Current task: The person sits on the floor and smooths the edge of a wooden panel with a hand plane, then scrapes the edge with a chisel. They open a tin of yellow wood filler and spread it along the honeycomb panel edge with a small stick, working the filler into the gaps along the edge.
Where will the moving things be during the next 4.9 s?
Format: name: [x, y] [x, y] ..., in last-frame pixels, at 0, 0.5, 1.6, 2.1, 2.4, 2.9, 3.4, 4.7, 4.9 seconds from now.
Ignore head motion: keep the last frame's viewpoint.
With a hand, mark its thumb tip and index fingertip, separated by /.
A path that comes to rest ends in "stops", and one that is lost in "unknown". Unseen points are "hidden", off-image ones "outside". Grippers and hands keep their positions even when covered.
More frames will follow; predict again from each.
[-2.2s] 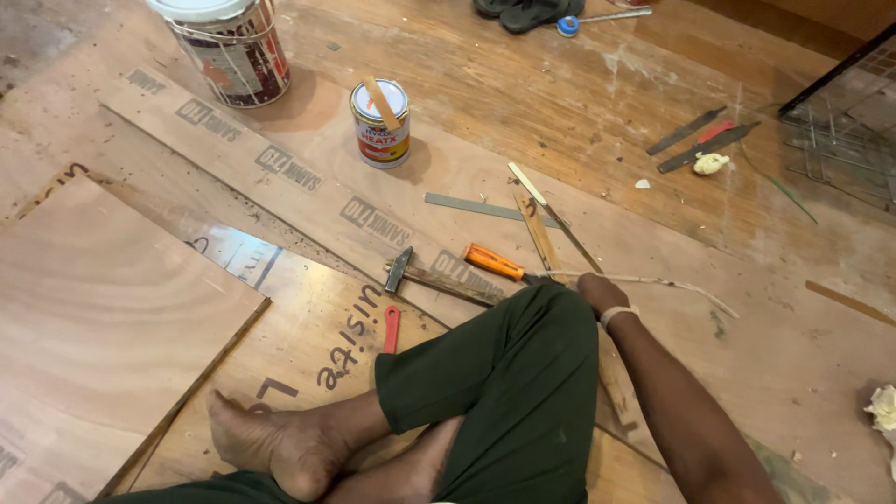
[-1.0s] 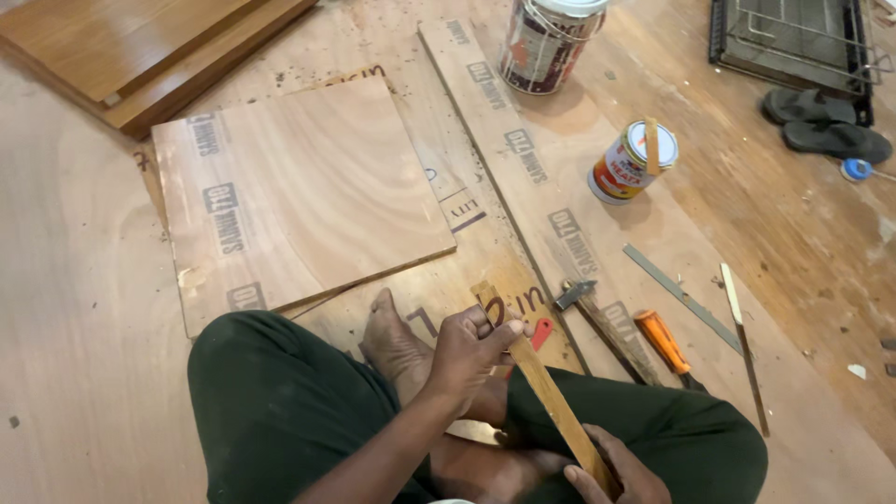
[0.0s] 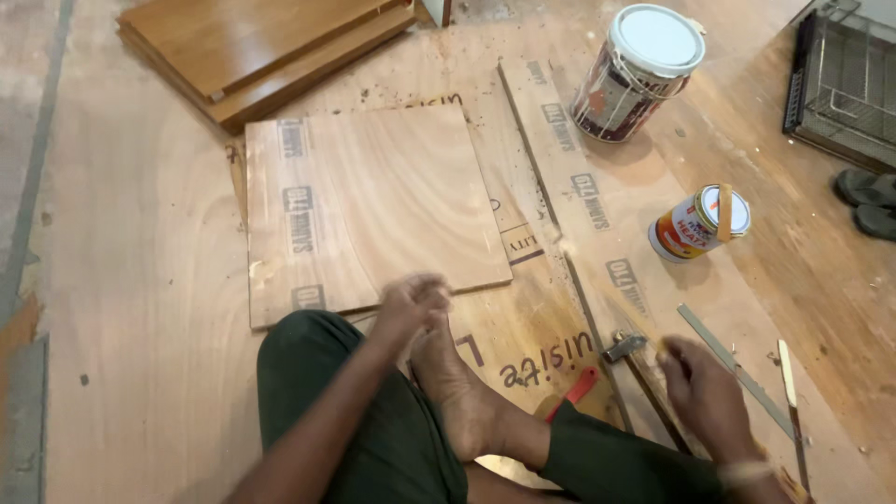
square plywood panel: [371, 210] [381, 216] [412, 170] [478, 67] [450, 92] [425, 102] [423, 203] [398, 198] [397, 192]
long wooden edging strip: [647, 329] [604, 267] hidden [635, 302] stops
left hand: [446, 291]/[446, 276] [266, 213]/[200, 192] [250, 175]/[246, 192] [207, 66]/[204, 77] unknown
right hand: [661, 356]/[668, 342] [554, 268]/[579, 235] [524, 136]/[531, 142] [468, 336]/[451, 343] [479, 347]/[461, 352] [497, 338]/[475, 339] [633, 155]/[614, 119] [379, 42]/[393, 57] [563, 26]/[568, 44]

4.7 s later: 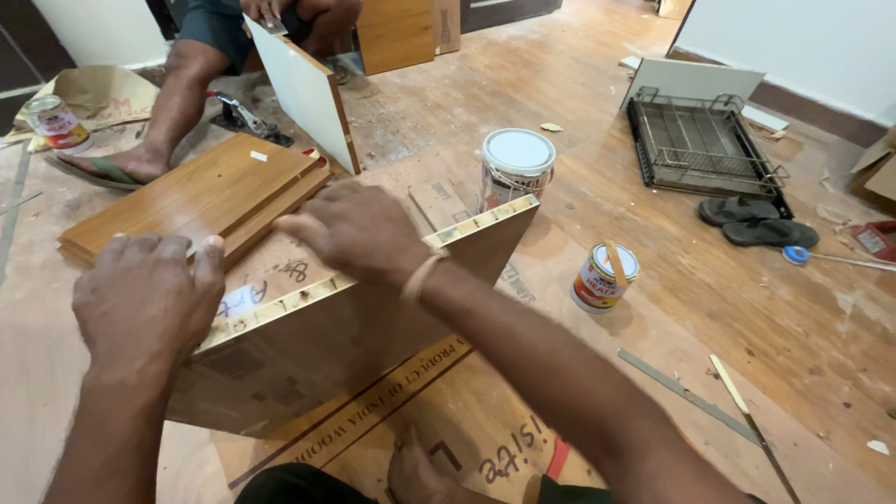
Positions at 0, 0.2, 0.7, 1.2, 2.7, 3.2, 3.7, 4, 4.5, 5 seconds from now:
square plywood panel: [343, 336] [342, 330] [372, 330] [396, 314] hidden hidden [346, 306] [378, 298] [390, 288] [393, 289]
small flat spreading stick: [616, 265] [616, 265] hidden hidden hidden [626, 247] [652, 248] [645, 237] hidden hidden
left hand: [210, 252]/[179, 261] [218, 232]/[183, 247] [444, 206]/[414, 209] [494, 244]/[447, 259] unknown
right hand: [287, 229]/[304, 231] [434, 175]/[446, 182] [425, 169]/[440, 175] [439, 108]/[455, 127] [577, 209]/[592, 199] [618, 272]/[635, 273] [645, 255]/[642, 254] [619, 234]/[635, 258] [593, 257]/[626, 259] [600, 263]/[624, 248]

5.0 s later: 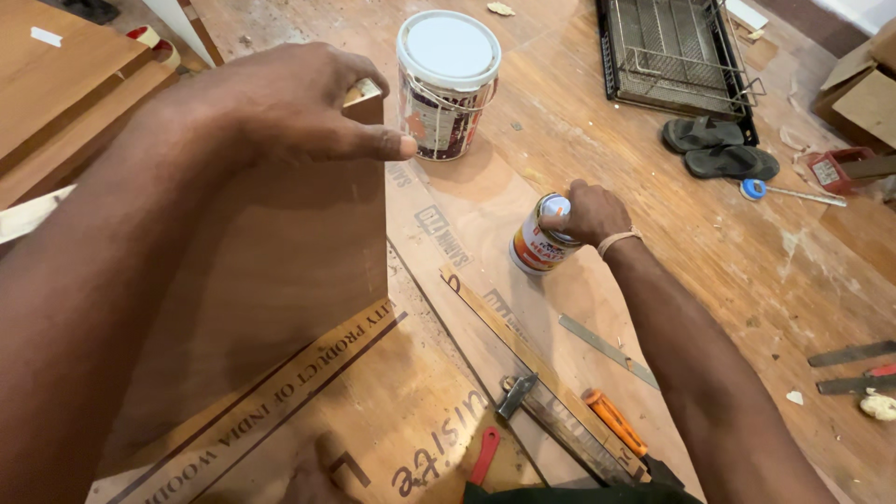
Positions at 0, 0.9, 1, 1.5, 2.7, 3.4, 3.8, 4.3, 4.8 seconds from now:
square plywood panel: [245, 280] [88, 310] [97, 308] [185, 391] [190, 491] [184, 471] stops
small red and yellow tin: [545, 238] [536, 239] [522, 255] [475, 448] [477, 311] [494, 317] [488, 330] [477, 340] [481, 333]
round metal tin lid: [559, 216] [551, 218] [539, 242] [508, 454] [486, 296] [498, 313] [490, 330] [476, 318] [491, 322]
small flat spreading stick: hidden [538, 207] [523, 234] [500, 446] [471, 279] [513, 268] [490, 312] [475, 330] [498, 346]
left hand: [405, 157]/[368, 84] [411, 159]/[383, 109] [415, 156]/[390, 108] [383, 303]/[395, 245] outside [470, 302]/[467, 295] [470, 299]/[471, 295] [470, 312]/[469, 306] [468, 310]/[469, 310]
right hand: [539, 221]/[569, 198] [519, 258]/[557, 225] [515, 295]/[547, 240] outside/[508, 416] [459, 330]/[505, 278] [473, 297]/[532, 294] [495, 315]/[478, 299] [477, 331]/[475, 303] [480, 332]/[502, 317]

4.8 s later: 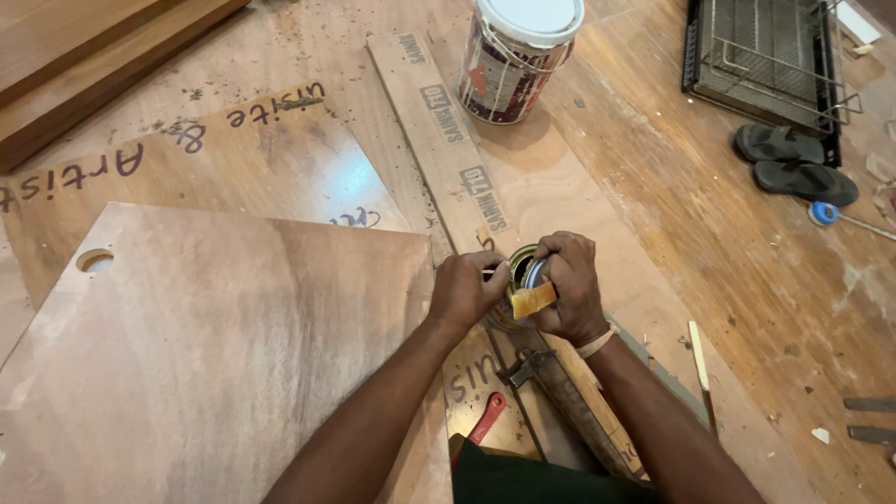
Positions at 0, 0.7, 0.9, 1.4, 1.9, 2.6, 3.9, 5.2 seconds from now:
square plywood panel: [217, 357] [217, 357] [217, 357] [217, 357] [238, 370] [254, 376] [248, 213] [271, 214]
small red and yellow tin: [515, 290] [536, 295] [535, 287] [533, 278] [516, 284] stops
round metal tin lid: [535, 272] [601, 335] [600, 321] [580, 309] [574, 301] stops
small flat spreading stick: [533, 300] [674, 380] [675, 354] [633, 312] [599, 351] hidden [581, 313] outside
left hand: [507, 265]/[507, 266] [507, 263]/[507, 255] [504, 263]/[500, 252] [501, 260]/[491, 266] [244, 490]/[257, 419] outside/[53, 458] outside [63, 295]/[42, 251]
right hand: [519, 284]/[543, 273] [621, 352]/[624, 356] [616, 330]/[622, 345] [598, 285]/[583, 294] [613, 378]/[616, 395] [555, 270]/[549, 266] [601, 320]/[582, 311] [114, 352]/[33, 255]

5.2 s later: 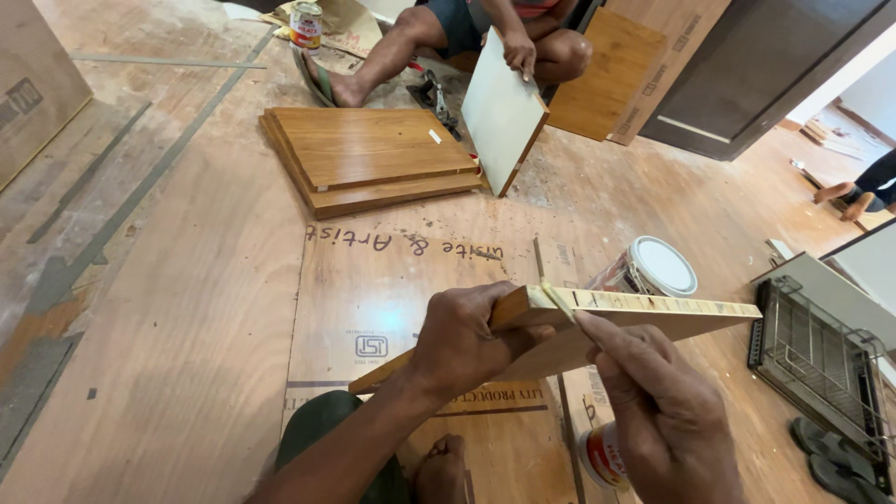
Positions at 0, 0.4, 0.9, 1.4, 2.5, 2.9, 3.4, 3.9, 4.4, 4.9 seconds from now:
square plywood panel: [574, 333] [576, 337] [577, 340] [578, 342] [604, 361] [618, 360] [614, 361] [601, 367] stops
small flat spreading stick: [563, 307] [583, 312] [643, 320] [682, 334] [673, 356] [602, 354] [580, 379] [710, 373] [715, 360] [729, 372]
left hand: [550, 332]/[534, 311] [544, 338]/[527, 314] [541, 337]/[514, 321] [534, 344]/[499, 333] [566, 376]/[546, 342] [572, 379]/[557, 349] [574, 380]/[557, 353] [568, 384]/[550, 350] [559, 386]/[546, 349] [556, 383]/[542, 346]
right hand: [598, 363]/[583, 319] [626, 364]/[615, 324] [664, 369]/[659, 330] [705, 374]/[694, 343] [689, 403]/[678, 363] [638, 420]/[633, 375] [610, 443]/[601, 399] [735, 415]/[711, 383] [723, 405]/[718, 371] [728, 414]/[727, 382]

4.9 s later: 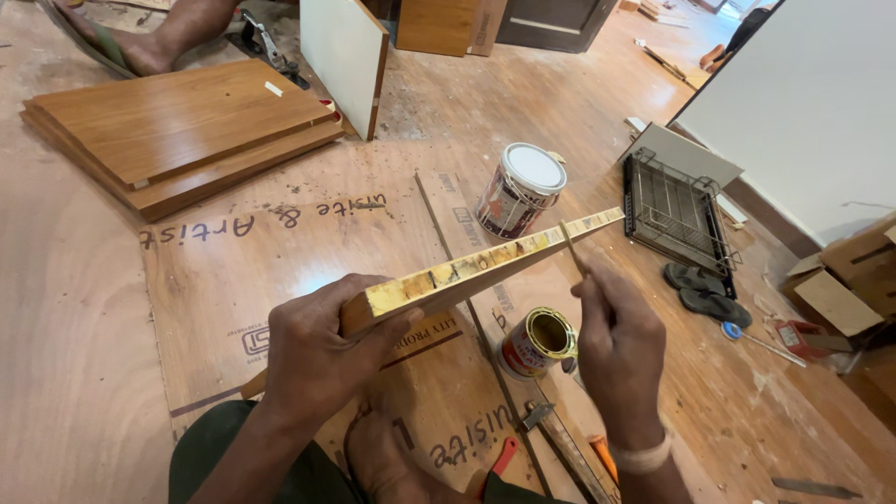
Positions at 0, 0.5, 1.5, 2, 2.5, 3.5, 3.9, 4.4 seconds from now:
small flat spreading stick: [573, 249] [533, 245] [556, 248] [484, 249] [466, 275] [448, 326] [466, 331] [544, 271]
left hand: [416, 315]/[396, 284] [420, 322]/[402, 289] [425, 321]/[408, 292] [426, 321]/[410, 291] [427, 315]/[409, 286] [428, 309]/[408, 282] [426, 312]/[411, 287] [430, 313]/[415, 289]
right hand: [578, 287]/[573, 259] [557, 279]/[548, 258] [570, 272]/[565, 250] [519, 293]/[505, 268] [499, 325]/[485, 290] [501, 372]/[491, 336] [494, 365]/[474, 347] [558, 312]/[553, 276]

